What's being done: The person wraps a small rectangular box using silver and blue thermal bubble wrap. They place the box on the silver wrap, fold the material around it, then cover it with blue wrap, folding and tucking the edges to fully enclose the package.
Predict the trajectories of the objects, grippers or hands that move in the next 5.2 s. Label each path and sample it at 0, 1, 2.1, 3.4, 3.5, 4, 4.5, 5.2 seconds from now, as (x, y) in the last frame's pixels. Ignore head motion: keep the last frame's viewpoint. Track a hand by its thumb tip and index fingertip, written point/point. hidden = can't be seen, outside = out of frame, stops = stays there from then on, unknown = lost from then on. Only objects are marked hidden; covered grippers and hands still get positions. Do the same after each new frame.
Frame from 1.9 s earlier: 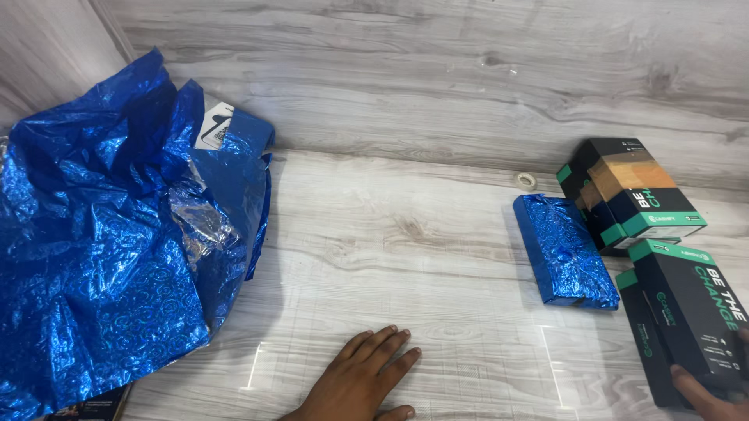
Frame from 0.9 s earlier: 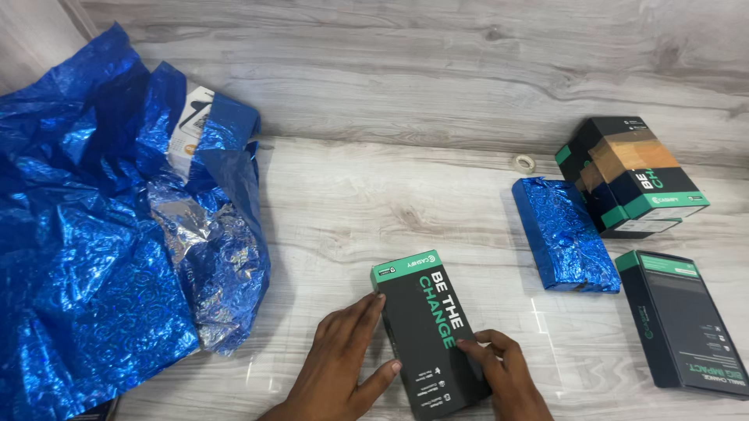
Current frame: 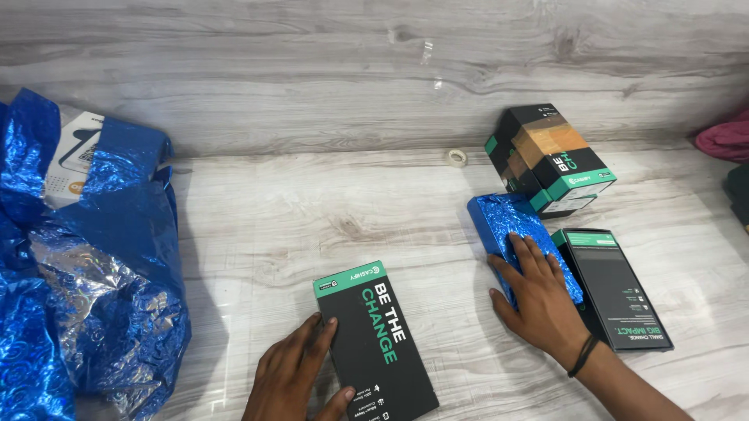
flat box wrapped in blue foil: (523, 248) (581, 282) (371, 393) (371, 393) (371, 393) (371, 393) hidden hidden
smaller blue and silver wrapping sheet: (23, 327) (23, 327) (23, 327) outside outside outside outside (68, 171)
larger blue and silver wrapping sheet: (105, 304) (105, 304) (105, 304) (105, 304) (105, 304) (105, 304) (105, 304) outside
left hand: (348, 388)/(330, 315) (346, 390)/(331, 312) (161, 337)/(120, 302) outside outside outside outside outside
right hand: (495, 294)/(493, 259) (556, 320)/(546, 285) (320, 389)/(272, 326) (301, 368)/(265, 309) (302, 365)/(265, 307) (251, 339)/(189, 278) (1, 256)/(40, 235) (19, 76)/outside

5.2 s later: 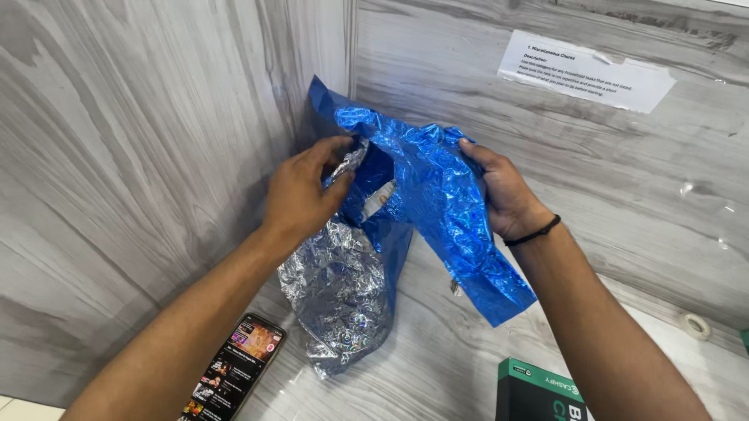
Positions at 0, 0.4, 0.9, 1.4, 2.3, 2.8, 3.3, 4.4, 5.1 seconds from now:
smaller blue and silver wrapping sheet: (433, 193) (467, 180) (477, 206) (430, 259) (418, 257) (374, 258) (521, 247) (596, 384) (580, 397)
larger blue and silver wrapping sheet: (342, 275) (347, 277) (349, 278) (341, 279) (328, 294) (308, 269) (358, 282) (408, 242) (408, 242)
left hand: (347, 178)/(344, 139) (326, 173)/(333, 161) (340, 182)/(345, 165) (347, 200)/(356, 191) (344, 204)/(350, 191) (326, 211)/(330, 201) (356, 235)/(360, 221) (575, 371)/(595, 331) (576, 348)/(574, 341)
right hand: (463, 140)/(431, 148) (506, 119)/(482, 132) (498, 150)/(524, 121) (386, 188)/(375, 162) (366, 174)/(368, 169) (464, 113)/(458, 114) (687, 170)/(673, 174) (681, 392)/(664, 384) (630, 419)/(651, 373)

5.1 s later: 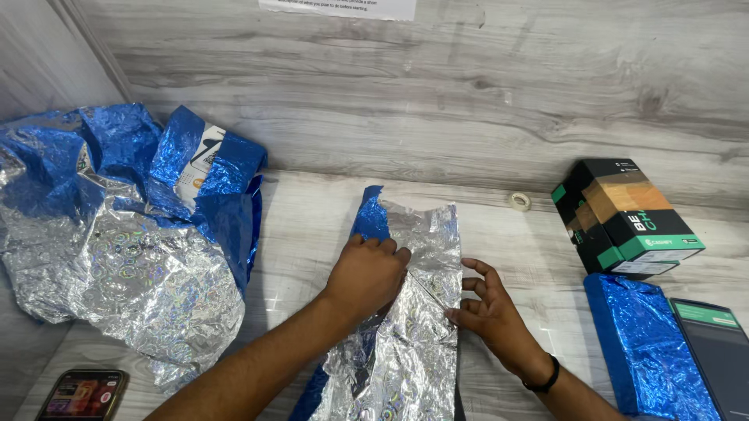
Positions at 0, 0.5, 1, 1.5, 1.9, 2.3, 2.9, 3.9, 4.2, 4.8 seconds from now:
black and green "Be The Change" box: (209, 412) (209, 412) (209, 412) (209, 412) (209, 412) (209, 412) (209, 412) (209, 412) (209, 412) (386, 333)
smaller blue and silver wrapping sheet: (404, 316) (400, 321) (402, 322) (398, 319) (411, 317) (402, 323) (393, 316) (449, 301) (452, 308) (453, 310)
left hand: (396, 271)/(394, 266) (399, 300)/(399, 283) (405, 303)/(406, 299) (403, 255)/(401, 253) (353, 237)/(354, 235) (349, 234)/(352, 233) (340, 226)/(351, 236) (297, 259)/(346, 272) (361, 336)/(369, 275) (367, 377)/(384, 303)
right hand: (452, 313)/(466, 263) (464, 293)/(528, 230) (424, 390)/(397, 341) (430, 396)/(398, 344) (469, 377)/(438, 326) (438, 406)/(414, 335) (443, 383)/(420, 322) (429, 364)/(412, 303) (431, 353)/(418, 291) (440, 336)/(426, 280)

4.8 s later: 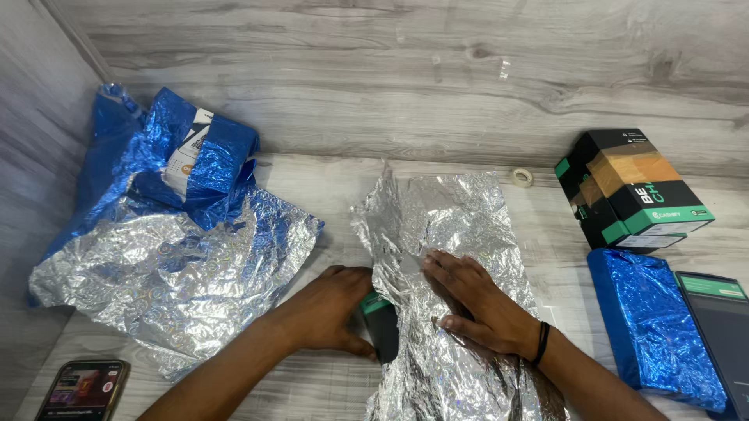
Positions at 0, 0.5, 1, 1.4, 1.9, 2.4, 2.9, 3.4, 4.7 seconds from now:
black and green "Be The Change" box: (382, 325) (377, 328) (356, 353) (326, 417) outside (417, 338) (426, 323) (419, 326) (418, 323)
smaller blue and silver wrapping sheet: (454, 292) (453, 294) (439, 292) (447, 295) (443, 303) (463, 307) (469, 316) (466, 316) (414, 304)
left hand: (368, 363)/(383, 288) (367, 374)/(394, 301) (330, 413)/(361, 311) outside/(295, 377) outside/(298, 404) (399, 391)/(354, 297) (406, 372)/(357, 292) (410, 381)/(363, 302) (400, 382)/(347, 295)
right hand: (441, 319)/(426, 263) (441, 321)/(422, 265) (436, 326)/(421, 269) (432, 317)/(429, 261) (425, 315)/(431, 261) (462, 320)/(455, 273) (471, 304)/(465, 254) (464, 319)/(456, 250) (452, 314)/(466, 289)

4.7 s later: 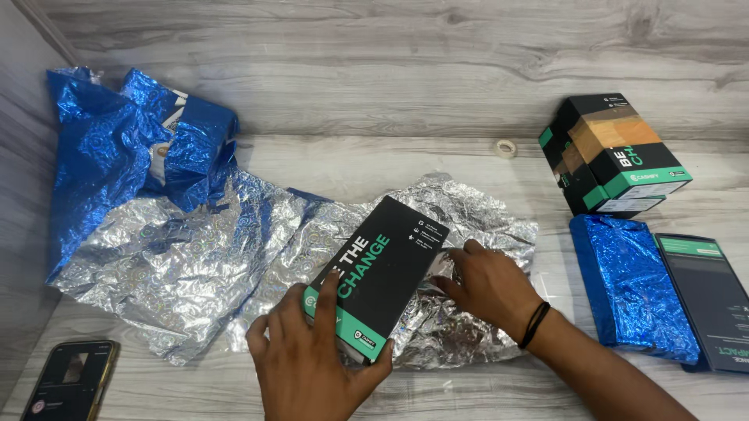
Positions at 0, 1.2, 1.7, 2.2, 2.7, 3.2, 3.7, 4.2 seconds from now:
black and green "Be The Change" box: (380, 275) (416, 282) (423, 268) (426, 269) (432, 274) stops
left hand: (383, 349)/(327, 267) (444, 367)/(389, 272) (445, 348)/(390, 269) (450, 346)/(394, 270) (439, 353)/(406, 279) (431, 350)/(409, 281) (403, 346)/(408, 283) (408, 345)/(410, 286)
right hand: (436, 283)/(450, 258) (452, 326)/(460, 275) (458, 329)/(466, 229) (468, 313)/(479, 202) (472, 315)/(467, 205) (477, 309)/(469, 209) (473, 303)/(473, 210) (472, 300)/(472, 211)

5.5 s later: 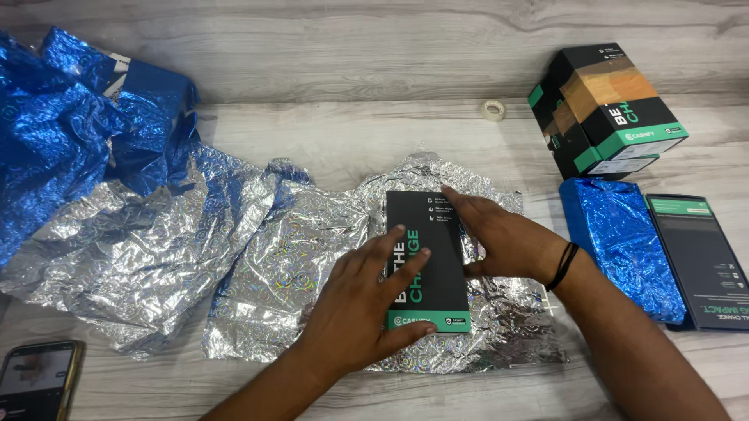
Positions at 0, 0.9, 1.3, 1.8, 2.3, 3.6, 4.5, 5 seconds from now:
left hand: (433, 330)/(422, 252) (426, 326)/(429, 256) (423, 326)/(429, 256) (426, 326)/(429, 257) (426, 327)/(429, 257) (429, 331)/(407, 257) (428, 332)/(409, 259) (430, 331)/(410, 262)
right hand: (464, 276)/(443, 183) (578, 212)/(573, 175) (546, 279)/(535, 227) (535, 280)/(538, 232) (541, 257)/(541, 241) (546, 252)/(542, 243) (522, 253)/(534, 232) (528, 229)/(535, 226)

